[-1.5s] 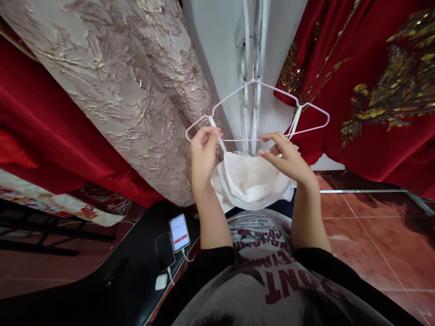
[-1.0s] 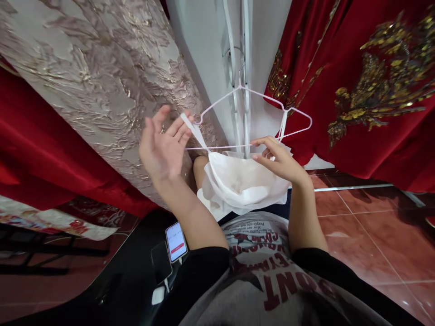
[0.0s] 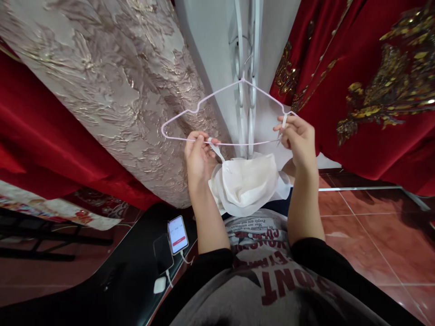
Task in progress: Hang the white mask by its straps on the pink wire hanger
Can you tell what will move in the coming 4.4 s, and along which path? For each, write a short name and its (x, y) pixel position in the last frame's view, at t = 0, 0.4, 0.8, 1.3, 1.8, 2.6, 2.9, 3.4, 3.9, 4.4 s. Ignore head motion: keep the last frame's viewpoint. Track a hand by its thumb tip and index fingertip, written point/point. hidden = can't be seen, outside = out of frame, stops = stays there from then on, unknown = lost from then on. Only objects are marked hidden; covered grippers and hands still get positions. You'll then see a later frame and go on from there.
white mask with straps: (249, 183) (260, 179) (248, 186) (239, 180) (246, 181) (253, 179) (259, 175) (249, 179) (245, 178) (247, 182)
pink wire hanger: (238, 116) (243, 115) (243, 115) (253, 114) (255, 115) (249, 114) stops
left hand: (203, 131)/(205, 138) (204, 131)/(206, 138) (210, 136)/(210, 139) (178, 143)/(166, 136) (211, 122)/(204, 110) (196, 137)/(185, 144) (193, 138)/(181, 143) (194, 137)/(185, 143) (175, 140)/(168, 136) (208, 126)/(206, 131)
right hand: (281, 127)/(277, 122) (318, 117)/(323, 106) (266, 138)/(266, 130) (279, 130)/(278, 121) (278, 132)/(278, 121) (308, 127)/(319, 118) (302, 114)/(311, 108) (259, 131)/(258, 126) (243, 149)/(241, 144) (245, 149)/(243, 147)

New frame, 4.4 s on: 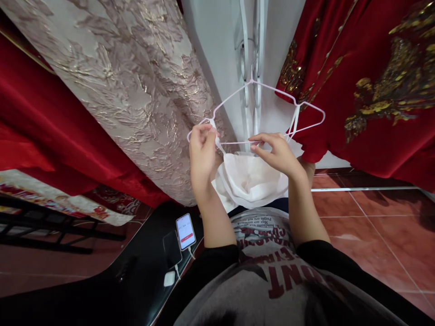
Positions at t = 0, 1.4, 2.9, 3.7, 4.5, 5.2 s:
white mask with straps: (253, 179) (254, 176) (234, 179) (245, 179) (264, 172) (252, 175)
left hand: (215, 126)/(213, 130) (212, 131)/(211, 133) (178, 146)/(159, 139) (198, 120)/(200, 115) (198, 128)/(192, 137) (201, 130)/(195, 136)
right hand: (251, 147)/(248, 145) (291, 108)/(289, 110) (262, 132)/(266, 121) (264, 136)/(264, 122) (316, 120)/(329, 109) (282, 117)/(285, 116)

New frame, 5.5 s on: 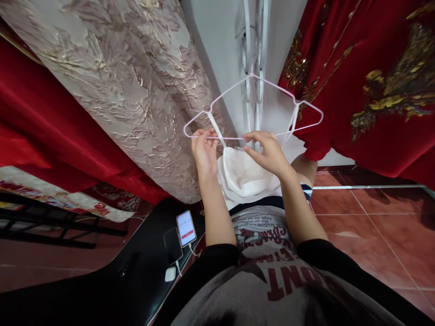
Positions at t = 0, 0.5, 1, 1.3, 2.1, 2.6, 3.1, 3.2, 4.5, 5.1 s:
white mask with straps: (247, 176) (250, 180) (237, 178) (254, 177) (254, 172) (252, 179) (239, 178) (234, 177) (265, 170) (249, 175)
left hand: (208, 129)/(205, 135) (203, 129)/(214, 138) (189, 131)/(196, 128) (212, 125)/(212, 132) (211, 126)/(211, 131) (216, 129)/(216, 133) (181, 138)/(180, 132) (174, 136)/(170, 129) (200, 125)/(204, 134) (206, 127)/(209, 137)
right hand: (244, 149)/(240, 142) (248, 147)/(244, 142) (242, 151)/(238, 141) (295, 124)/(291, 120) (301, 106)/(312, 93) (286, 121)/(282, 118) (274, 128)/(271, 122) (281, 124)/(272, 122) (314, 135)/(334, 115) (292, 115)/(294, 107)

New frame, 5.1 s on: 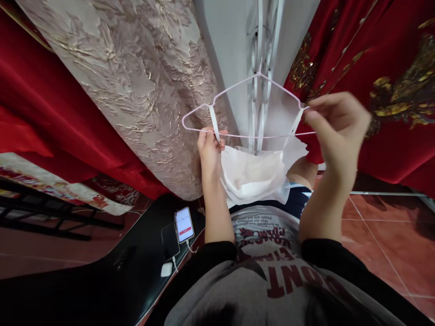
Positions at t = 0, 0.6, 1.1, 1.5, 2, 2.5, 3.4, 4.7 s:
white mask with straps: (253, 174) (252, 178) (241, 178) (255, 175) (256, 173) (264, 175) (251, 179) (253, 175)
pink wire hanger: (257, 110) (260, 110) (254, 110) (254, 111) (255, 110) (254, 110) (260, 110) (267, 109)
left hand: (211, 125)/(213, 134) (217, 137)/(222, 139) (197, 125)/(198, 125) (214, 121)/(216, 131) (215, 121)/(215, 131) (212, 119)/(212, 130) (217, 134)/(216, 131) (217, 126)/(221, 131)
right hand: (299, 117)/(301, 109) (256, 143)/(253, 139) (250, 148)/(247, 141) (298, 127)/(298, 122) (312, 108)/(312, 94) (309, 126)/(319, 114) (277, 131)/(278, 127) (273, 137)/(280, 123)

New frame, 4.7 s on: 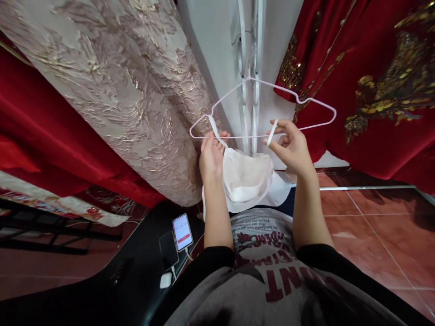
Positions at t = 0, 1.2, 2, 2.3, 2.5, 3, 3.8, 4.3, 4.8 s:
pink wire hanger: (257, 112) (252, 114) (251, 113) (244, 113) (243, 114) (247, 113) (255, 113) (261, 113) (262, 111)
left hand: (209, 131)/(213, 135) (221, 142)/(215, 141) (178, 131)/(176, 126) (201, 130)/(209, 138) (200, 130)/(207, 139) (201, 129)/(206, 142) (197, 141)/(198, 137) (214, 121)/(213, 119) (211, 132)/(214, 139)
right hand: (265, 140)/(272, 125) (249, 147)/(247, 146) (250, 150)/(246, 145) (279, 132)/(278, 122) (289, 133)/(286, 127) (298, 114)/(314, 96) (267, 135)/(259, 129) (266, 138)/(261, 139) (259, 144)/(259, 145)

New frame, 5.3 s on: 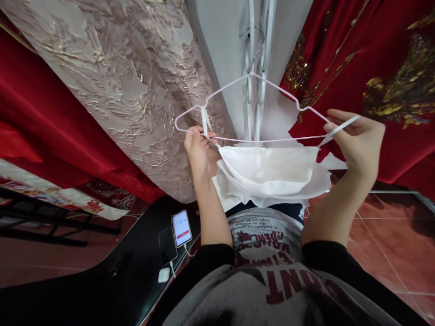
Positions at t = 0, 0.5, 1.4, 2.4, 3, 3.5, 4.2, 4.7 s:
white mask with straps: (268, 171) (252, 177) (249, 173) (249, 178) (271, 182) (247, 180) (250, 181) (246, 176)
left hand: (194, 122)/(201, 132) (200, 124)/(206, 135) (176, 109)/(197, 105) (217, 127)/(221, 129) (225, 131)/(230, 130) (210, 141)/(209, 134) (210, 116)/(209, 123) (214, 127)/(215, 130)
right hand: (320, 125)/(328, 114) (303, 109)/(304, 108) (250, 148)/(246, 141) (279, 125)/(277, 120) (325, 121)/(317, 124) (258, 143)/(257, 141) (259, 144)/(259, 146) (268, 138)/(268, 126)

